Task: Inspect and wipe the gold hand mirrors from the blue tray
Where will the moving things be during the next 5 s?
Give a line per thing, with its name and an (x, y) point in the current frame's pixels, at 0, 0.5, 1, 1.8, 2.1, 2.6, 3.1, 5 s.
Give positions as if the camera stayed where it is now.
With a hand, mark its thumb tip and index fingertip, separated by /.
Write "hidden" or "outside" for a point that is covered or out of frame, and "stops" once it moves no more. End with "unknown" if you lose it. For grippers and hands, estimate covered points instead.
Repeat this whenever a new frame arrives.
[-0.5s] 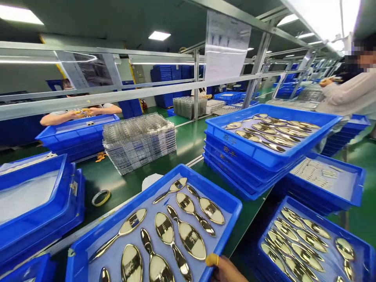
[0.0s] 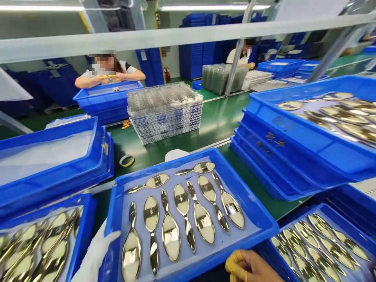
gold hand mirror: (132, 247) (132, 247) (125, 242) (145, 230) (153, 229) (160, 216) (164, 199) (155, 204)
right hand: (221, 259)/(226, 270) (201, 263)/(191, 257) (200, 264)/(191, 257) (155, 245)/(163, 266) (148, 242)/(161, 256) (156, 229)/(164, 233) (158, 205)/(161, 217) (152, 231)/(155, 225)

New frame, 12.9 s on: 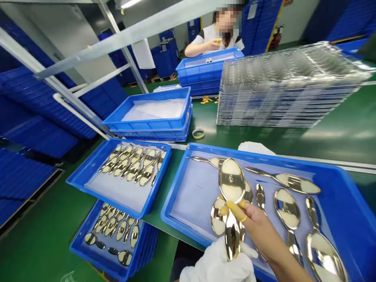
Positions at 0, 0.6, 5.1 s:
gold hand mirror: (232, 194) (225, 232) (227, 202)
left hand: (247, 253)/(253, 259) (243, 273)/(227, 258) (185, 211)/(194, 212)
right hand: (225, 201)/(222, 209) outside unknown

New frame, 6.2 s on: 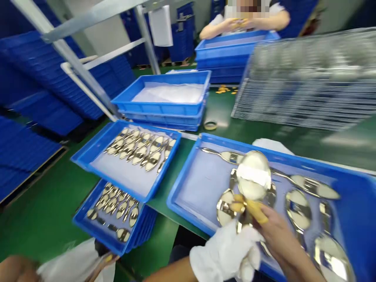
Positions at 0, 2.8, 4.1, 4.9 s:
gold hand mirror: (251, 186) (104, 166) stops
gold hand mirror: (228, 157) hidden (221, 177) (214, 181)
gold hand mirror: (332, 255) (332, 255) (332, 255) (337, 271)
left hand: (254, 226)/(254, 260) (157, 203)/(153, 188) (219, 199)/(214, 201) (208, 202)/(204, 193)

